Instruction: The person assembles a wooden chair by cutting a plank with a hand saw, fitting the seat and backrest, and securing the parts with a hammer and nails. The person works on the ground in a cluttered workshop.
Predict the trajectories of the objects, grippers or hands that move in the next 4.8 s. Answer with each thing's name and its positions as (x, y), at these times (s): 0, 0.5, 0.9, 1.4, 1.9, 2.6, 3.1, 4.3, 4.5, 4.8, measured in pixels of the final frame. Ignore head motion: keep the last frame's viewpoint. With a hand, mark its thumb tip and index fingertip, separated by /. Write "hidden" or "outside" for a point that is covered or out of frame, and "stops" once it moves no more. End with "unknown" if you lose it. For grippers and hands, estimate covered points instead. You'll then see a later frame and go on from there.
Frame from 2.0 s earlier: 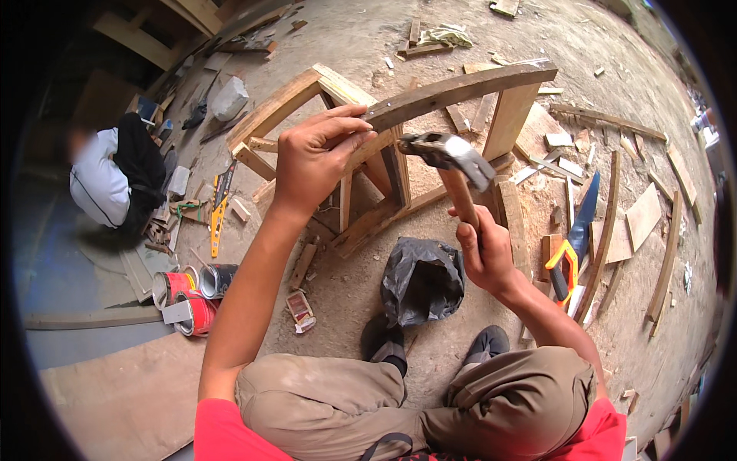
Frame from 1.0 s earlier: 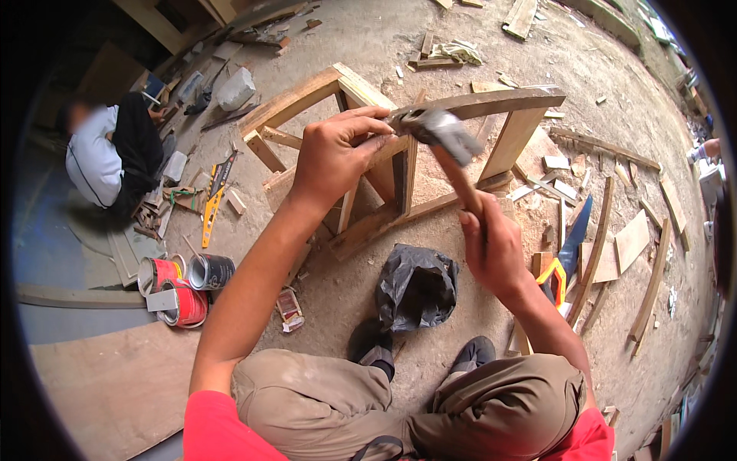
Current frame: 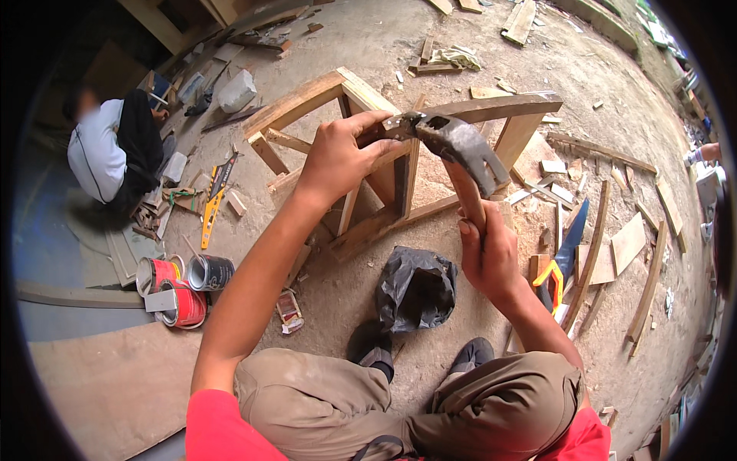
claw hammer with wooden handle: (463, 171) (443, 166) (469, 184) (456, 176) (444, 170) (452, 170) (455, 176) (488, 166) (453, 218) (601, 200)
left hand: (392, 145)/(386, 120) (394, 145)/(384, 119) (365, 100)/(349, 96) (396, 110)/(373, 120) (404, 120)/(377, 131) (394, 115)/(372, 130) (397, 113)/(381, 120) stops
right hand: (459, 222)/(466, 204) (455, 223)/(462, 209) (457, 232)/(463, 218) (448, 225)/(454, 211) (460, 222)/(463, 212) (457, 228)/(457, 224) (454, 233)/(460, 224) (457, 237)/(458, 232) (441, 256)/(445, 249) (481, 239)/(472, 230)

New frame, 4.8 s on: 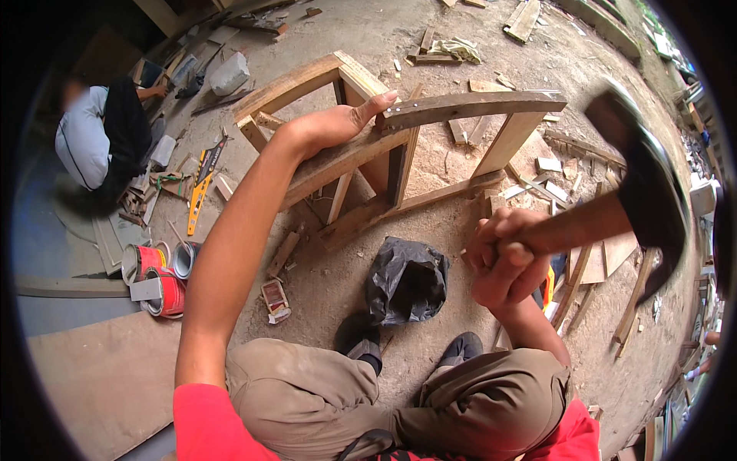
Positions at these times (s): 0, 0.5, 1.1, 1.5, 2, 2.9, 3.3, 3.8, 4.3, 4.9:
claw hammer with wooden handle: (610, 210) (522, 168) (443, 217) (454, 210) (452, 229) (458, 240) stops
wooden chair frame: (377, 153) (381, 154) (384, 152) (378, 153) (382, 154) (353, 77) (359, 106) (373, 145) stops
left hand: (399, 100)/(381, 105) (398, 100)/(382, 102) (404, 121)/(368, 113) (398, 149)/(366, 115) (394, 156)/(333, 121) (285, 150)/(313, 160) (337, 113)/(328, 116) (377, 114)/(326, 111) (382, 121)/(325, 126) (376, 121)/(322, 116)
right hand: (487, 237)/(476, 227) (476, 239)/(470, 234) (441, 251)/(444, 252) (464, 242)/(472, 239) (461, 249)/(472, 232) (467, 145)/(472, 134) (451, 133)/(468, 108) (465, 137)/(477, 113) stops

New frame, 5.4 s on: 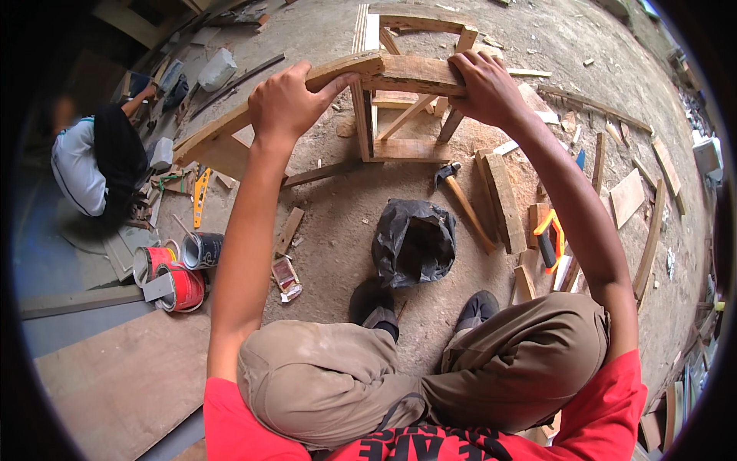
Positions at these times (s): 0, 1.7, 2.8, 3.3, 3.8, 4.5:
claw hammer with wooden handle: (461, 201) (461, 201) (461, 193) (472, 186) (460, 184) (460, 183)
black plastic bag: (413, 242) (414, 225) stops
small metal nail: hidden hidden (418, 200) (392, 152) hidden hidden
left hand: (357, 82)/(308, 85) (396, 229)/(397, 216) (413, 204)/(417, 201) (389, 158)/(389, 157) (377, 56)/(377, 45) (372, 67)/(378, 57)
right hand: (455, 94)/(454, 61) (420, 220)/(421, 216) (461, 206)/(469, 194) (472, 197)/(479, 196) (466, 201)/(467, 198) (466, 200)/(467, 196)

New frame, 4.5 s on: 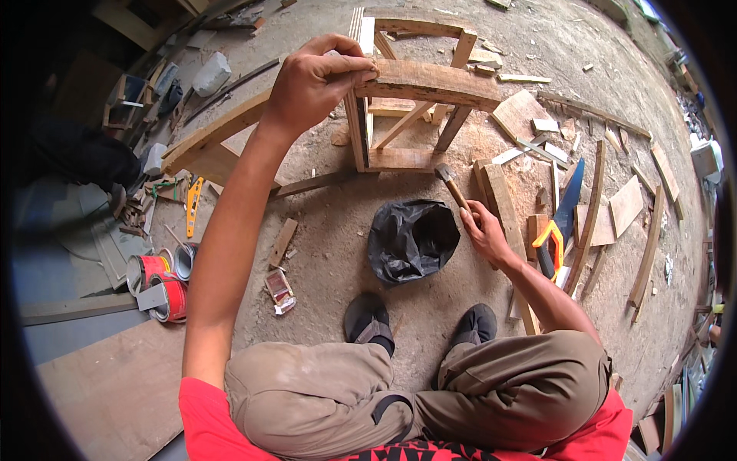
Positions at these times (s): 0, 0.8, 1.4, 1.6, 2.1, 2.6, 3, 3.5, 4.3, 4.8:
claw hammer with wooden handle: (456, 194) (457, 190) (456, 119) (440, 89) (428, 97) (440, 76) (451, 90) (450, 94) (445, 94) (438, 92)
right hand: (462, 212)/(463, 207) (461, 211)/(461, 202) (459, 172)/(461, 147) (454, 145)/(455, 119) (447, 148)/(448, 117) (456, 133)/(456, 106) (461, 135)/(456, 119) (459, 138)/(456, 124) (454, 141)/(451, 125) (451, 148)/(450, 123)

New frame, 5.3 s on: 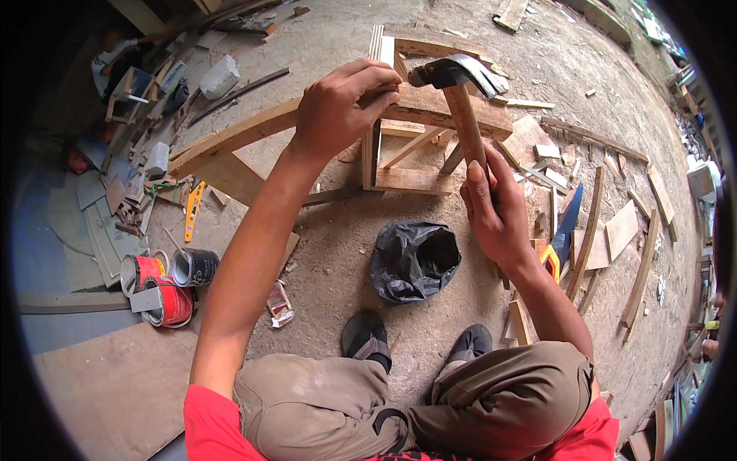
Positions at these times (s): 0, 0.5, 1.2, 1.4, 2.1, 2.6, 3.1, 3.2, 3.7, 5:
claw hammer with wooden handle: (463, 113) (465, 114) (458, 119) (455, 115) (454, 124) (453, 121) (457, 119) (460, 109) (454, 117) (447, 133)
left hand: (394, 94)/(395, 80) (387, 91)/(388, 82) (391, 95)/(390, 86) (394, 95)/(392, 86) (393, 97)/(389, 91) (395, 100)/(383, 81) (401, 107)/(378, 79) (400, 104)/(379, 77) (400, 101)/(373, 92) (371, 106)/(377, 75)
right hand: (470, 172)/(470, 145) (473, 171)/(471, 149) (466, 174)/(465, 152) (465, 177)/(466, 151) (462, 185)/(470, 151) (467, 185)/(475, 150) (467, 191)/(474, 155) (468, 189)/(476, 152) (464, 194)/(471, 154) (461, 196)/(466, 164)

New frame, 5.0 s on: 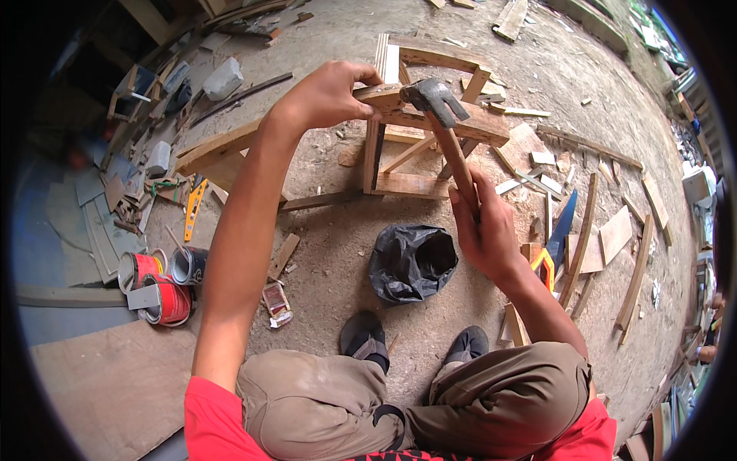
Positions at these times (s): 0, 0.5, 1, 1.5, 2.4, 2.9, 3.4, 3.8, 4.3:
claw hammer with wooden handle: (446, 138) (480, 112) (440, 137) (443, 154) (451, 148) (442, 146) (465, 152) (435, 141) (468, 156)
left hand: (374, 112)/(380, 83) (373, 127)/(368, 83) (368, 124)/(367, 87) (364, 125)/(373, 80) (409, 115)/(366, 94) (376, 127)/(377, 82) (380, 123)/(368, 95) stops
right hand: (458, 197)/(463, 168) (463, 195)/(475, 156) (456, 198)/(465, 163) (449, 209)/(456, 179) (454, 200)/(460, 171) (448, 199)/(455, 168) (454, 199)/(461, 170) stops

